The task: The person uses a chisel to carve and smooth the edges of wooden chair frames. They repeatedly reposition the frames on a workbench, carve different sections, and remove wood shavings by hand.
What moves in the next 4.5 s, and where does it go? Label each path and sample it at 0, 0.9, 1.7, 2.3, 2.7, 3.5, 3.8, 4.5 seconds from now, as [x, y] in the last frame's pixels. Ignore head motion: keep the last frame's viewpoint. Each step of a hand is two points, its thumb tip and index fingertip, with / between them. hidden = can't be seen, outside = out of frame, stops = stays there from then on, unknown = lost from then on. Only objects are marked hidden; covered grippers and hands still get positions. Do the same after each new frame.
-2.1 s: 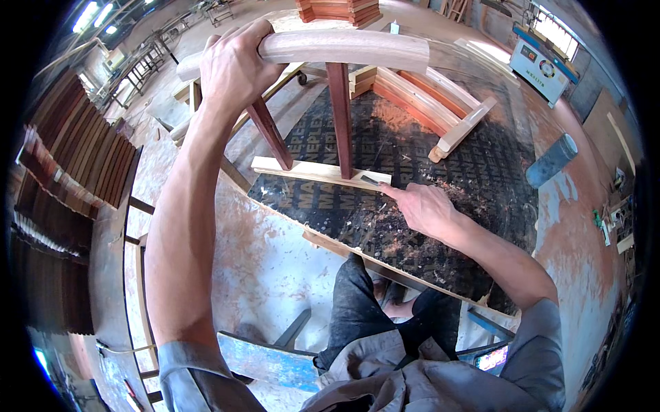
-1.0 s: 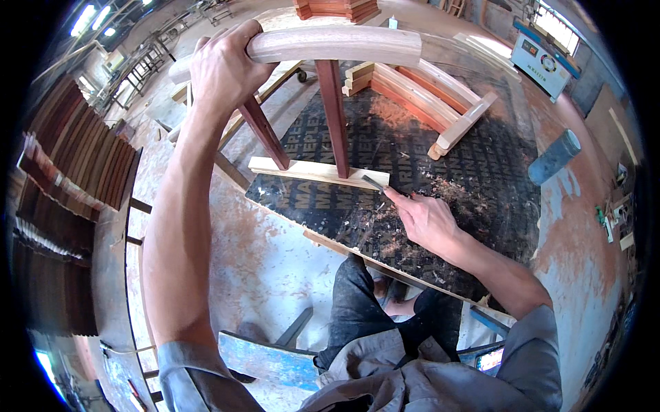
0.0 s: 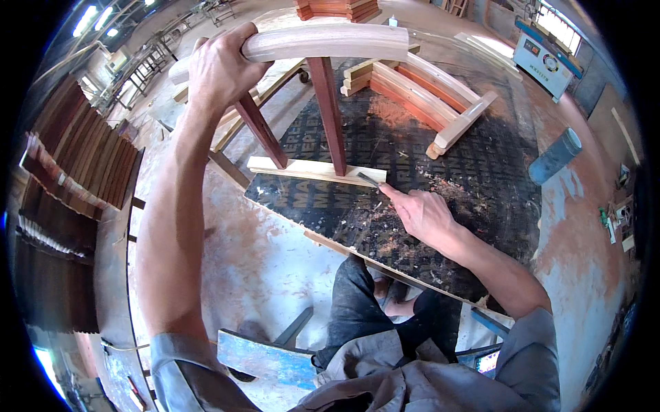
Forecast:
narrow steel chisel: [378, 184] [372, 184] [349, 182] [332, 181] [322, 178] [319, 184] [300, 163] [296, 162]
left hand: [263, 58]/[256, 40] [270, 56]/[257, 38] [277, 54]/[263, 39] [276, 53]/[263, 38] [270, 57]/[267, 35] [274, 55]/[262, 43] [276, 56]/[266, 38] [274, 48]/[269, 36]
right hand: [399, 207]/[385, 187] [392, 203]/[378, 183] [368, 205]/[356, 183] [350, 199]/[338, 180] [338, 194]/[328, 179] [334, 197]/[327, 187] [310, 164]/[309, 167] [291, 158]/[300, 162]

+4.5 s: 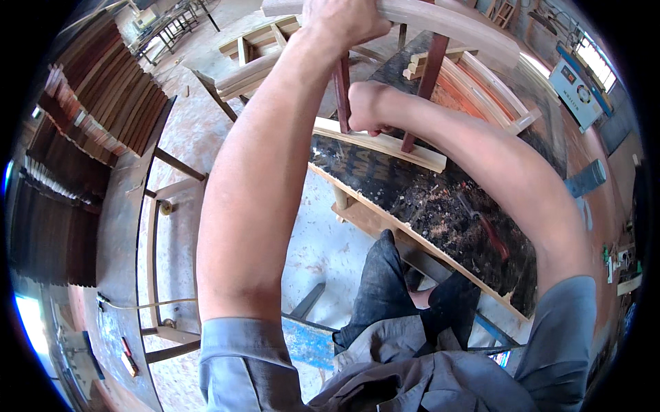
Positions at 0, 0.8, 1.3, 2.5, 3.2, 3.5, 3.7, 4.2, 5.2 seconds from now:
wooden chair frame with dark red slats: [384, 88] [384, 82] [385, 82] [384, 82] [383, 81] [367, 73] [308, 76] [268, 77] [286, 143]
narrow steel chisel: [361, 130] [357, 127] hidden hidden hidden hidden hidden [489, 276] [518, 232]
left hand: [376, 15]/[371, 2] [374, 18]/[366, 2] [374, 11]/[370, 2] [372, 12]/[366, 1] [369, 17]/[359, 5] [341, 21]/outside [282, 9]/outside [218, 24]/outside [277, 68]/[286, 30]
right hand: [360, 124]/[369, 130] [368, 124]/[376, 130] [367, 126]/[376, 128] [359, 130]/[366, 134] [368, 127]/[370, 126] [333, 143]/[340, 136] [324, 229]/[332, 209] [475, 295]/[496, 277] [506, 249]/[522, 235]

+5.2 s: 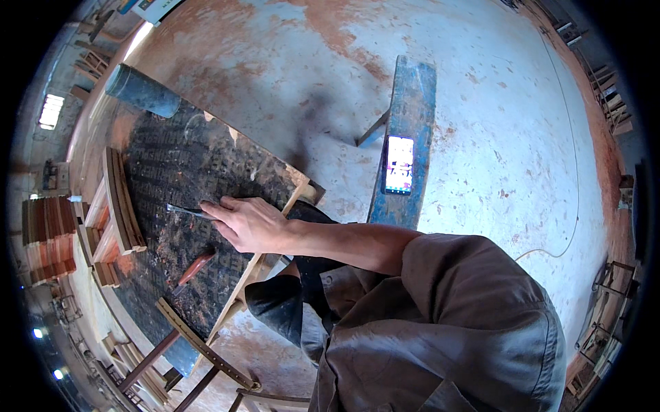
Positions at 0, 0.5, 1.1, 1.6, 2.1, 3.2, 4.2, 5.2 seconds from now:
wooden chair frame with dark red slats: [173, 376] [166, 375] [163, 358] [182, 360] [176, 353] [173, 333] [166, 313] [129, 367]
narrow steel chisel: [198, 213] [199, 218] [200, 218] [200, 218] [202, 217] [203, 217] [229, 181] [233, 172]
left hand: [133, 384]/[113, 377] [138, 380]/[121, 374] [144, 373]/[131, 369] [153, 374]/[142, 372] [159, 375]/[151, 373] [167, 358]/[164, 357] [201, 298]/[181, 302] [120, 393]/[110, 383]
right hand: [219, 227]/[203, 202] [218, 231]/[207, 209] [218, 231]/[209, 211] [221, 231]/[208, 210] [223, 228]/[212, 207] [226, 228]/[216, 209] [248, 189]/[231, 175] [250, 183]/[242, 173]

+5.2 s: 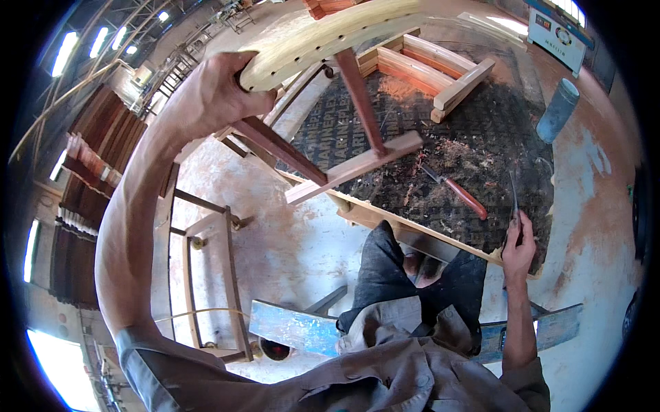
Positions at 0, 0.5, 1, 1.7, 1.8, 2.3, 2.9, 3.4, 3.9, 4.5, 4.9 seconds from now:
wooden chair frame with dark red slats: [322, 118] [347, 128] [334, 124] [332, 126] [333, 126] [336, 125] [332, 128] [339, 126] stops
narrow steel chisel: [516, 206] [397, 248] [350, 235] [379, 190] [380, 189] [374, 188] [376, 189] [395, 190] [407, 189] [396, 188] [389, 185]
left hand: [268, 99]/[266, 81] [307, 104]/[313, 77] [326, 104]/[329, 79] [328, 97]/[325, 79] [332, 99]/[327, 83] [338, 97]/[335, 71] [336, 100]/[336, 78] [336, 97]/[332, 73] [342, 101]/[338, 77] [334, 98]/[329, 83] [337, 92]/[332, 67]
right hand: [512, 224]/[515, 213] [404, 242]/[407, 229] [373, 222]/[362, 206] [406, 209]/[385, 190] [406, 207]/[384, 190] [400, 202]/[381, 188] [398, 202]/[379, 190] [424, 211]/[407, 196] [427, 205]/[413, 190] [416, 206]/[399, 188] [407, 204]/[394, 186]

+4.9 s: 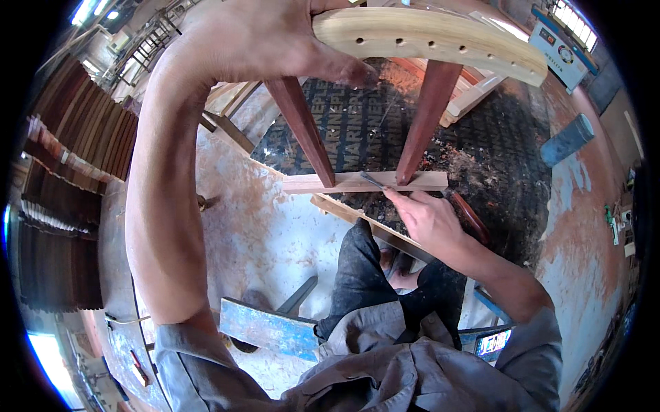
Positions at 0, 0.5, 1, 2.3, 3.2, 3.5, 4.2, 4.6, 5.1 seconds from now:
wooden chair frame with dark red slats: [364, 123] hidden [278, 170] [214, 46] [216, 51] [216, 50] [237, 45] stops
wooden chair frame with light orange slats: [459, 82] [459, 82] [459, 82] [459, 82] [459, 82] [459, 82] [469, 40] [533, 26] [521, 98]
narrow steel chisel: [384, 186] [503, 210] [509, 210] [516, 230] [516, 236] [514, 231] [504, 213] [499, 211] [488, 211]
left hand: [367, 78]/[360, 40] [364, 92]/[358, 59] [248, 202]/[253, 180] [227, 75]/[217, 68] [221, 84]/[218, 72] [219, 85]/[216, 72] [478, 110]/[466, 89] [437, 6]/[425, 4] outside
right hand: [402, 210]/[390, 189] [502, 219]/[506, 196] [509, 221]/[513, 206] [510, 237]/[517, 225] [514, 241]/[519, 228] [512, 241]/[518, 226] [502, 228]/[508, 216] [496, 220]/[503, 207] [475, 229]/[491, 222]

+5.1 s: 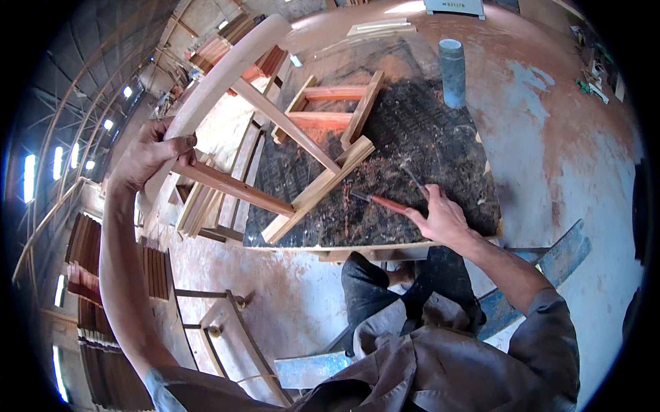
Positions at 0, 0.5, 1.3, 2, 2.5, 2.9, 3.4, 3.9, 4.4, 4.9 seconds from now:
wooden chair frame with light orange slats: [258, 154] [288, 186] [299, 196] [299, 203] [297, 202] stops
narrow steel chisel: [421, 186] [450, 202] [381, 248] [381, 245] [371, 240] [374, 244] [369, 241] [367, 244] [375, 234] [369, 243]
wide chisel with red handle: [384, 203] [420, 195] [386, 202] stops
left hand: [189, 146]/[192, 144] [220, 191]/[225, 166] [257, 99]/[250, 131] [253, 105]/[247, 143] [260, 106]/[249, 139] [258, 103]/[249, 136] [255, 99]/[242, 137] [254, 104]/[242, 137] [251, 103]/[240, 138] [249, 100]/[242, 136]
right hand: [419, 208]/[430, 193] [443, 215]/[457, 206] [406, 272]/[388, 248] [403, 259]/[382, 243] [393, 258]/[377, 240] [395, 259]/[378, 241] [390, 257]/[373, 240] [390, 263]/[372, 243] [393, 252]/[381, 236] [387, 267]/[372, 242]

